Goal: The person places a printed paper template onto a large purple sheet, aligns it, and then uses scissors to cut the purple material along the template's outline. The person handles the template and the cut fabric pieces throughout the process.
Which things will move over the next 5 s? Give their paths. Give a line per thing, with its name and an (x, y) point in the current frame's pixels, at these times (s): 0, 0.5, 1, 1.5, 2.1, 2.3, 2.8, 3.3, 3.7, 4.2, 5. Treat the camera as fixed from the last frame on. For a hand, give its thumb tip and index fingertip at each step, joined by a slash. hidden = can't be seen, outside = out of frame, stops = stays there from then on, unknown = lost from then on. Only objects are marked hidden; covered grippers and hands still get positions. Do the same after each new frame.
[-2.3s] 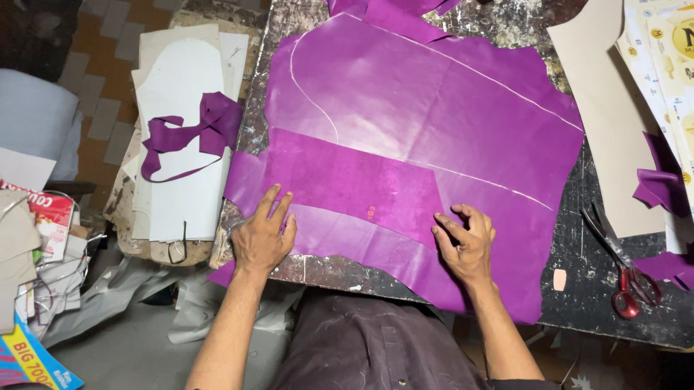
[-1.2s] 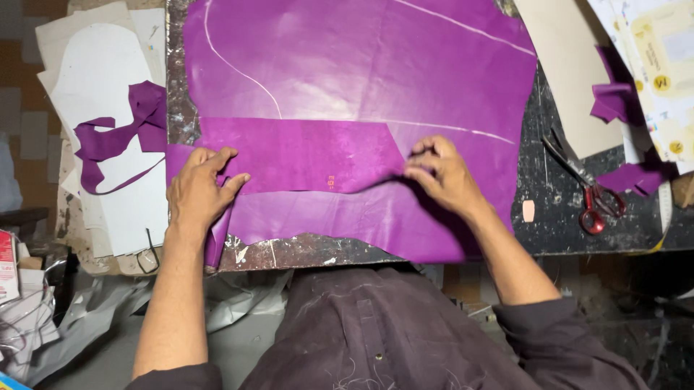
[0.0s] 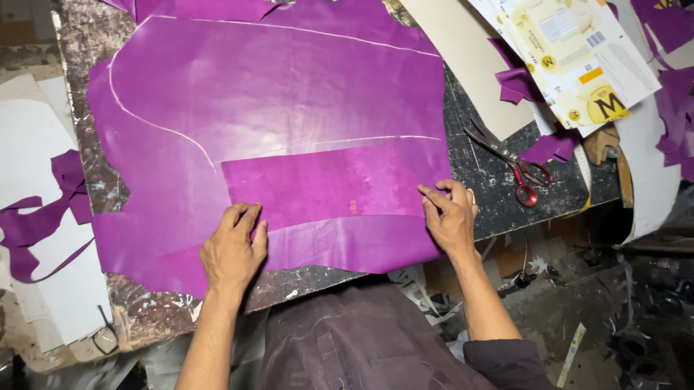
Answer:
purple leather template panel: (325, 184) (350, 177) (342, 173) (337, 179) (338, 180) (339, 181) (331, 184) (348, 181) (349, 178) stops
curved purple leather piece: (186, 269) (236, 262) (236, 263) (230, 265) (232, 265) (233, 265) (229, 267) (233, 272) (189, 262) (196, 250) (193, 246)
left hand: (262, 224)/(256, 207) (247, 205)/(247, 185) (257, 207)/(243, 178) (253, 216)/(243, 187) (254, 215)/(243, 187) (254, 215)/(243, 187) (252, 217)/(241, 189) (268, 212)/(256, 186) (273, 220)/(263, 196) (278, 198)/(271, 193) (276, 219)/(268, 199)
right hand: (419, 200)/(417, 187) (448, 203)/(449, 192) (434, 201)/(438, 187) (431, 204)/(436, 192) (434, 206)/(438, 193) (418, 210)/(422, 193) (353, 211)/(361, 178) (358, 207)/(367, 175) (359, 205)/(366, 176) stops

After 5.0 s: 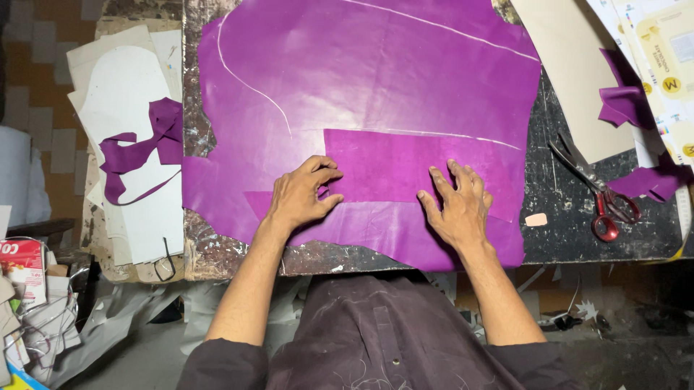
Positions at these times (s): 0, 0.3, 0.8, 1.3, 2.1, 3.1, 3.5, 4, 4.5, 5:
purple leather template panel: (412, 168) (415, 166) (412, 165) (416, 163) (416, 103) (434, 144) (417, 193) (423, 208) (425, 215) (427, 215)
curved purple leather piece: (260, 204) (255, 204) (223, 226) (201, 252) (211, 273) (450, 319) (445, 320) (449, 332) stops
large purple leather sheet: (369, 119) (369, 119) (369, 119) (369, 119) (369, 119) (362, 134) (358, 128) (353, 131) (360, 130) (360, 125)
left hand: (338, 195)/(334, 175) (308, 196)/(320, 176) (278, 196)/(285, 179) (254, 231)/(253, 211) (261, 238)/(258, 217) (463, 289)/(458, 282) (468, 313)/(462, 302) (458, 302)/(462, 302) (460, 312)/(464, 312) (465, 310)/(468, 309)
right hand: (421, 196)/(433, 171) (419, 195)/(433, 170) (419, 195)/(432, 168) (419, 196)/(434, 167) (435, 140)/(447, 107) (453, 186)/(438, 164) (463, 218)/(438, 203) (469, 243)/(445, 226) (469, 254)/(445, 234) (471, 253)/(448, 231)

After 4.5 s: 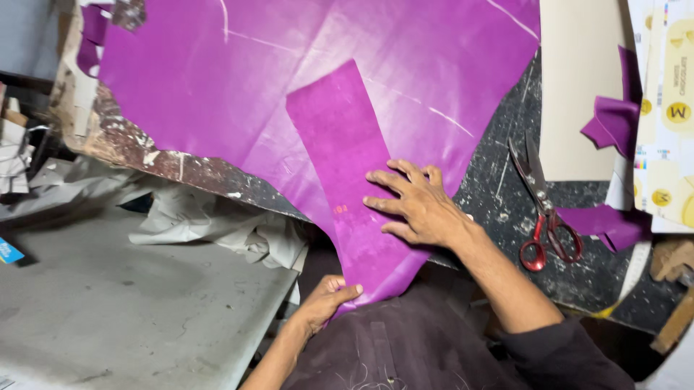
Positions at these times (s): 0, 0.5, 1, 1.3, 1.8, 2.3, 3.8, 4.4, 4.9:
purple leather template panel: (352, 175) (356, 176) (350, 179) (350, 179) (402, 161) (410, 145) (389, 154) (551, 153) (546, 168)
curved purple leather piece: (343, 309) (345, 308) (346, 306) (346, 307) (338, 300) (323, 289) (218, 125) (610, 66) (519, 75)
left hand: (363, 288)/(370, 290) (368, 288)/(374, 288) (371, 292)/(376, 293) (369, 284)/(376, 290) (365, 285)/(367, 287) (353, 269)/(353, 275) (266, 130)/(270, 121) (292, 161)/(299, 134) (293, 161)/(302, 139)
right hand: (384, 231)/(366, 202) (386, 230)/(371, 199) (384, 230)/(366, 202) (384, 226)/(369, 198) (378, 189)/(389, 157) (390, 153)/(395, 142) (364, 168)/(389, 113) (626, 139)/(628, 139) (572, 154)/(588, 140)

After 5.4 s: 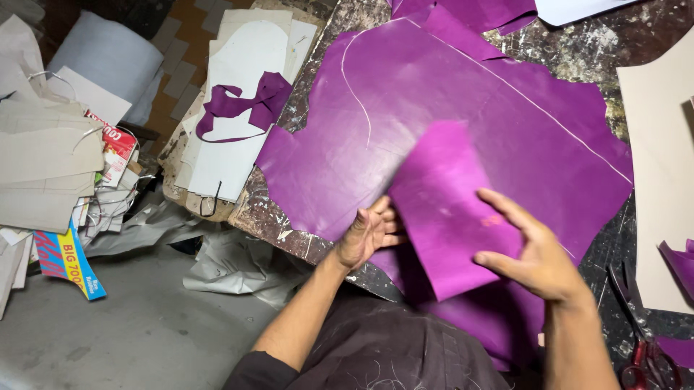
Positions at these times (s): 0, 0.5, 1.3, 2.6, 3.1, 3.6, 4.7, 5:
purple leather template panel: (453, 211) (366, 212) (443, 157) (364, 212) (345, 201) (360, 209) (379, 190) (382, 187)
left hand: (370, 209)/(400, 192) (315, 197)/(293, 165) (399, 217)/(397, 177) (359, 210)/(355, 174) (349, 206)/(349, 172) (353, 207)/(352, 172) (361, 197)/(364, 165) (362, 197)/(367, 165)
right hand: (473, 260)/(486, 192) (434, 244)/(438, 225) (481, 129)/(489, 108) (426, 275)/(428, 283) (373, 280)/(379, 278) (424, 273)/(431, 294) (449, 247)/(463, 263) (452, 245)/(464, 265)

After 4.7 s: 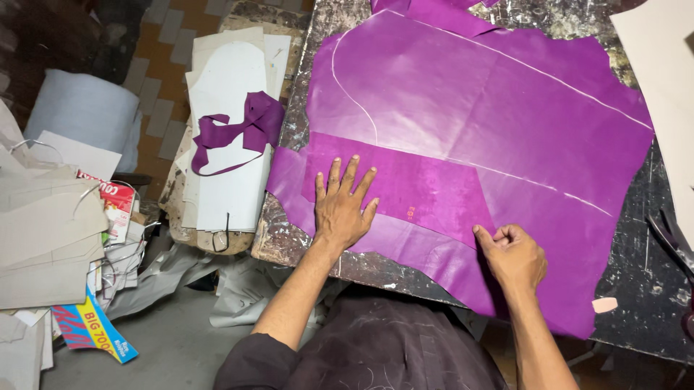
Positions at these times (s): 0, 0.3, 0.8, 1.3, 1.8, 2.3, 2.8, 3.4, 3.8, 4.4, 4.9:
curved purple leather piece: outside outside outside outside outside outside outside outside (594, 360) (530, 249) (571, 232)
left hand: (377, 200)/(373, 167) (378, 200)/(376, 167) (378, 201)/(376, 169) (386, 206)/(374, 170) (386, 206)/(373, 171) (384, 207)/(372, 173) (381, 206)/(368, 171) (471, 313)/(475, 299) (552, 379)/(537, 361) (432, 318)/(433, 297) (443, 305)/(425, 293)
right hand: (476, 231)/(494, 245) (478, 229)/(495, 246) (480, 228)/(494, 252) (481, 173)/(481, 189) (486, 211)/(506, 229) (480, 228)/(485, 219) (580, 251)/(587, 241) outside (610, 348)/(606, 333) (614, 248)/(596, 237) (615, 217)/(622, 218)

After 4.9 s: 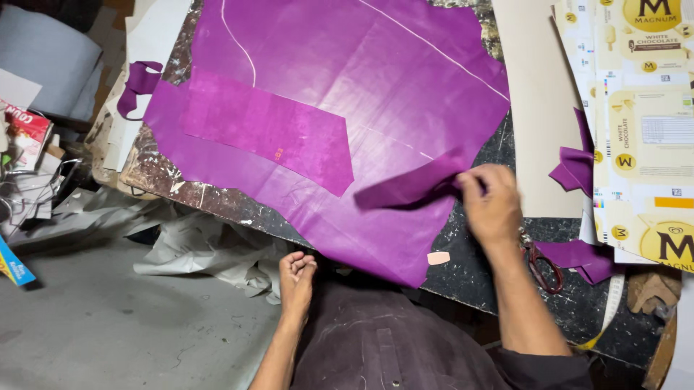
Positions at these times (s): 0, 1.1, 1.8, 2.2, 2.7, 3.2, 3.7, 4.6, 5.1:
curved purple leather piece: (412, 184) (576, 115) stops
red-handled scissors: (529, 247) (525, 244) (543, 234) (512, 221) (507, 227) (499, 218) (502, 217) (480, 195) (463, 184)
left hand: (312, 252)/(300, 242) (301, 165)/(270, 130) (303, 178)/(276, 145) stops
right hand: (463, 178)/(470, 181) (502, 266)/(524, 264) (550, 245)/(576, 266) (514, 252)/(541, 254) (505, 254)/(526, 261) (505, 249)/(528, 254) (501, 249)/(532, 252) (482, 228)/(515, 227) (466, 218)/(496, 213)

